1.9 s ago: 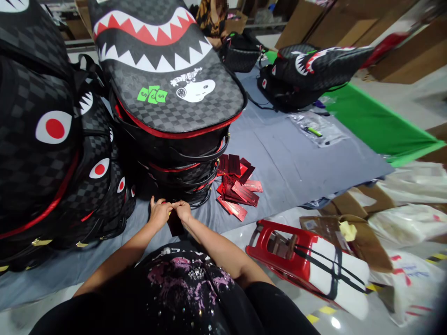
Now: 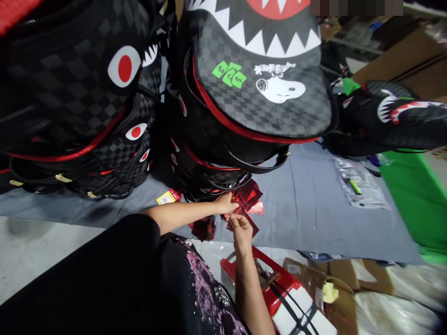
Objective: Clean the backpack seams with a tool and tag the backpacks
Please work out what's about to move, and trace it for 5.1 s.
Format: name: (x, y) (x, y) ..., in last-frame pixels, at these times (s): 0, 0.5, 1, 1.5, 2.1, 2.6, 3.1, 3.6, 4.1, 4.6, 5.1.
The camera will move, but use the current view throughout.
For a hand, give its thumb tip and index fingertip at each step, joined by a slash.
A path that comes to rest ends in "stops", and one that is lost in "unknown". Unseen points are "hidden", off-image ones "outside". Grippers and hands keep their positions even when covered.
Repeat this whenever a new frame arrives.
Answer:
red hang tag with yellow label: (231, 214) (183, 208) (175, 196) (178, 197) (172, 188) (171, 193) (174, 205) (173, 207) (174, 207) (176, 204) (174, 203)
left hand: (238, 205)/(235, 196) (177, 196)/(182, 196) (162, 175)/(169, 176) (171, 179)/(177, 182) (174, 182)/(181, 175) (179, 180)/(181, 182) (183, 186)/(186, 189) (183, 187)/(183, 189) (184, 184)/(185, 189) (186, 182)/(187, 184) (188, 183)/(188, 184)
right hand: (230, 213)/(231, 217) (186, 186)/(188, 191) (186, 185)/(186, 178) (191, 190)/(191, 185) (194, 197)/(190, 197) (182, 186)/(185, 191) (185, 180)/(187, 185) (185, 183)/(186, 186) (188, 181)/(187, 183) (191, 180)/(190, 181) (192, 181)/(192, 182)

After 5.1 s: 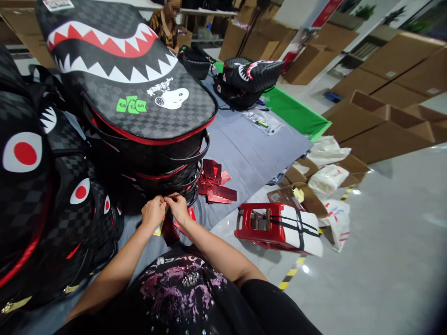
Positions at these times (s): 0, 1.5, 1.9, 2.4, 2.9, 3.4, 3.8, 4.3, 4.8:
red hang tag with yellow label: (165, 227) (166, 228) (166, 229) (170, 227) (169, 219) stops
red hang tag with yellow label: hidden hidden hidden hidden (210, 184) (219, 192) (168, 225) (153, 215) (147, 218)
left hand: (163, 202)/(164, 203) (168, 204)/(169, 206) (171, 205)/(171, 205) (178, 207)/(176, 200) (208, 182)/(206, 184) (217, 186)/(205, 182) (166, 210)/(170, 210) (147, 206)/(153, 199) (156, 199)/(164, 198)
right hand: (165, 198)/(165, 199) (171, 200)/(173, 202) (174, 200)/(176, 204) (187, 197)/(187, 203) (211, 183)/(208, 185) (225, 185)/(225, 186) (173, 212)/(170, 204) (163, 200)/(163, 192) (159, 192)/(163, 194)

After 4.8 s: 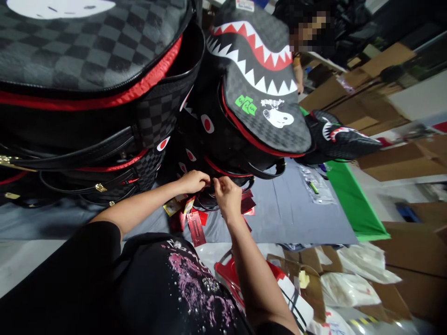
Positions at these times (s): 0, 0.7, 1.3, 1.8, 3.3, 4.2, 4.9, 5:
red hang tag with yellow label: (189, 194) (188, 193) (191, 192) (190, 204) stops
left hand: (205, 184)/(210, 188) (200, 184)/(201, 182) (195, 178)/(195, 179) (205, 188)/(204, 190) (200, 188)/(200, 191) (199, 188)/(199, 190) (202, 188)/(203, 188) (202, 187)/(202, 188)
right hand: (216, 181)/(215, 185) (218, 196)/(216, 199) (208, 196)/(210, 199) (209, 185)/(210, 188) (205, 185)/(205, 188) (206, 185)/(205, 188) stops

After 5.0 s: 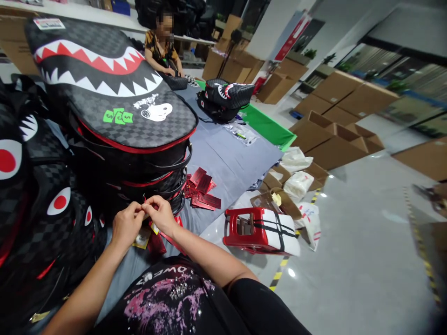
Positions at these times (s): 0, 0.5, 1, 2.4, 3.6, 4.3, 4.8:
red hang tag with yellow label: (153, 228) (154, 228) (153, 228) (157, 226) (143, 210) (143, 210) hidden
red hang tag with yellow label: hidden hidden hidden hidden (199, 191) (185, 221) (118, 221)
left hand: (141, 210)/(144, 210) (142, 209)/(144, 209) (142, 209)/(144, 210) (148, 212)/(153, 209) (198, 187)/(196, 186) (187, 199)/(187, 194) (116, 202)/(118, 204)
right hand: (143, 205)/(144, 208) (144, 204)/(146, 208) (146, 205)/(146, 208) (154, 205)/(156, 210) (202, 190)/(198, 192) (189, 199)/(184, 197) (133, 190)/(131, 169)

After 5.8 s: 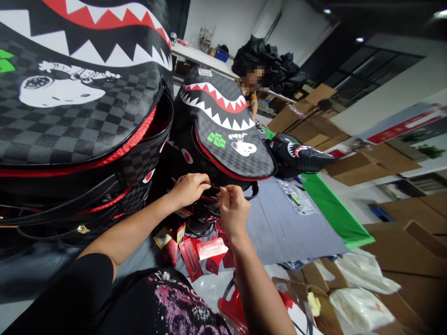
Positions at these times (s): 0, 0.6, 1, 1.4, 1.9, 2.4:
red hang tag with yellow label: (186, 210) (193, 197) (192, 195) (188, 204) (198, 203) (193, 210)
left hand: (207, 185)/(209, 187) (192, 189)/(196, 187) (195, 189)/(195, 187) (196, 193)/(199, 193) (205, 196)/(205, 199) (202, 196)/(204, 199)
right hand: (224, 188)/(223, 191) (213, 204)/(211, 208) (213, 203)/(214, 204) (210, 199)/(210, 202) (210, 192)/(210, 197) (207, 193)/(206, 196)

